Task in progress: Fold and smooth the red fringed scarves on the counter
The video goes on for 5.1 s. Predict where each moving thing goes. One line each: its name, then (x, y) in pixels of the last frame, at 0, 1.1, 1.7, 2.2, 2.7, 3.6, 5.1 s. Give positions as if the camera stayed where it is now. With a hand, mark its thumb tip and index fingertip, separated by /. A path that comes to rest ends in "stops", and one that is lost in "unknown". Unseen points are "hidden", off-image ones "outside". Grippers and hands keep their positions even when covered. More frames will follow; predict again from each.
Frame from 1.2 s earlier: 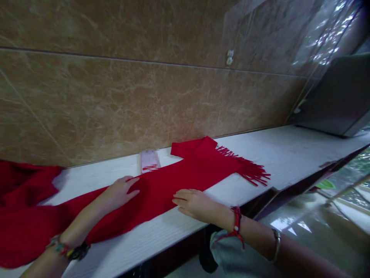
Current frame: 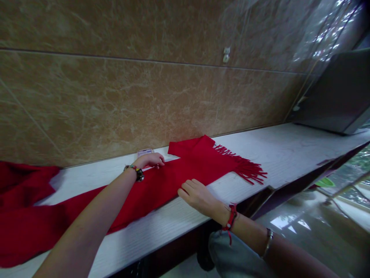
long red fringed scarf: (147, 191) (154, 189) (155, 188) (171, 163) (168, 172) (157, 184) (141, 193)
left hand: (164, 167)/(164, 167) (176, 161)/(172, 160) (176, 157)/(177, 155) (195, 131)/(197, 131) unknown
right hand: (183, 194)/(182, 195) (192, 189)/(189, 186) (195, 186)/(193, 185) (225, 156)/(222, 158) (239, 161)/(238, 163) (195, 183)/(187, 177) (182, 194)/(178, 195)

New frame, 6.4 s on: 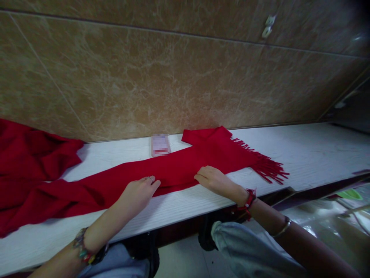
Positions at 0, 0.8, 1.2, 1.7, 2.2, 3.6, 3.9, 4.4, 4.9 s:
long red fringed scarf: (157, 171) (158, 172) (160, 175) (160, 174) (159, 174) (157, 171) (157, 171) (163, 178) (164, 176)
left hand: (151, 186)/(157, 186) (148, 184)/(154, 183) (149, 190)/(157, 190) (148, 192)/(156, 192) (153, 198)/(155, 199) (194, 180)/(195, 179) (194, 182)/(195, 175) (183, 156)/(186, 155) (192, 153)/(194, 147)
right hand: (198, 180)/(196, 180) (202, 176)/(200, 176) (205, 181)/(202, 182) (206, 182)/(204, 183) (206, 182)/(204, 183) (220, 173)/(220, 176) (220, 176)/(219, 179) (210, 177)/(202, 166) (210, 178)/(202, 167)

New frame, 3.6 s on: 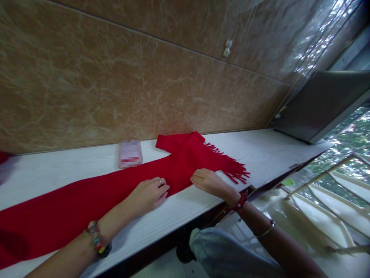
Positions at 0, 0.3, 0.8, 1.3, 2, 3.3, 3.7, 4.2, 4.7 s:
long red fringed scarf: (123, 188) (122, 188) (131, 196) (132, 192) (129, 193) (111, 186) (114, 185) (121, 182) (118, 184)
left hand: (167, 194)/(169, 191) (167, 196)/(169, 186) (156, 166)/(159, 164) (166, 162)/(168, 155) (158, 167)/(161, 160) (144, 197)/(151, 186) (144, 206)/(147, 202) (145, 209)/(146, 203) (144, 206)/(150, 189)
right hand: (194, 182)/(195, 185) (194, 185)/(193, 188) (184, 188)/(177, 176) (184, 189)/(177, 177) (180, 191)/(172, 178) (167, 195)/(158, 186) (166, 200)/(158, 197) (162, 201)/(161, 201) (163, 202)/(164, 203)

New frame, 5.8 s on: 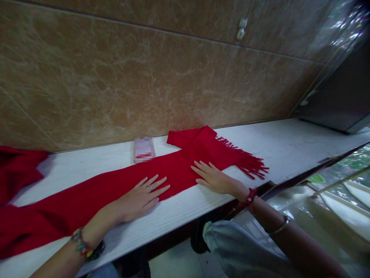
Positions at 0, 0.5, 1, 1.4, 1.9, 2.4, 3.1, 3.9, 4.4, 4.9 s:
long red fringed scarf: (139, 175) (139, 174) (138, 176) (139, 188) (131, 189) (130, 190) (135, 185) (135, 183) (139, 185) (140, 184)
left hand: (159, 199)/(170, 188) (174, 181)/(172, 166) (173, 182)/(172, 168) (140, 173)/(143, 164) (123, 171)/(122, 173) (122, 185)/(125, 181) (120, 212)/(134, 202) (131, 205)/(136, 203) (135, 192)/(138, 189) (129, 192)/(136, 187)
right hand: (197, 180)/(191, 167) (185, 168)/(182, 156) (202, 153)/(200, 143) (174, 176)/(169, 166) (150, 199)/(140, 189) (148, 207)/(141, 201) (152, 202)/(146, 199) (152, 200)/(151, 201) (154, 204)/(151, 204) (154, 204)/(152, 205)

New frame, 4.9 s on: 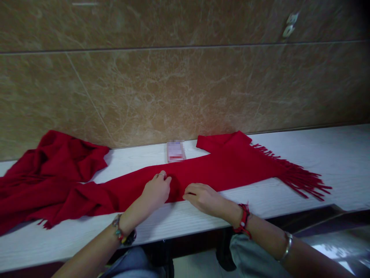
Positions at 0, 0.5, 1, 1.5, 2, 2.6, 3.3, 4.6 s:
left hand: (166, 185)/(171, 183) (167, 174)/(170, 174) (163, 170)/(169, 165) (164, 168)/(164, 165) (164, 168)/(164, 160) (176, 189)/(179, 176) (182, 188)/(181, 172) (175, 191)/(184, 188)
right hand: (188, 200)/(185, 201) (187, 199)/(186, 201) (187, 200)/(185, 201) (188, 200)/(186, 202) (189, 199)/(185, 200) (187, 201)/(177, 192) (197, 179)/(195, 165) (187, 192)/(183, 177)

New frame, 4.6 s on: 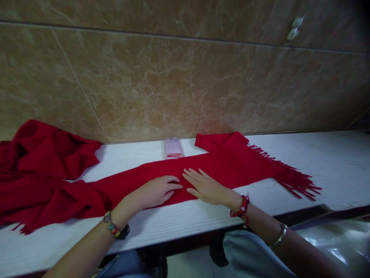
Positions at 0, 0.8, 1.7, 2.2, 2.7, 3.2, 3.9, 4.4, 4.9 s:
long red fringed scarf: (171, 174) (175, 172) (173, 180) (172, 181) (170, 181) (169, 182) (168, 182) stops
left hand: (174, 191)/(183, 188) (181, 197)/(188, 186) (170, 186)/(164, 177) (162, 182)/(164, 178) (153, 180)/(157, 176) (145, 168)/(145, 168) (137, 168)/(138, 167) (132, 174)/(136, 174) (129, 162)/(131, 165)
right hand: (187, 192)/(182, 176) (209, 196)/(201, 195) (196, 188)/(190, 177) stops

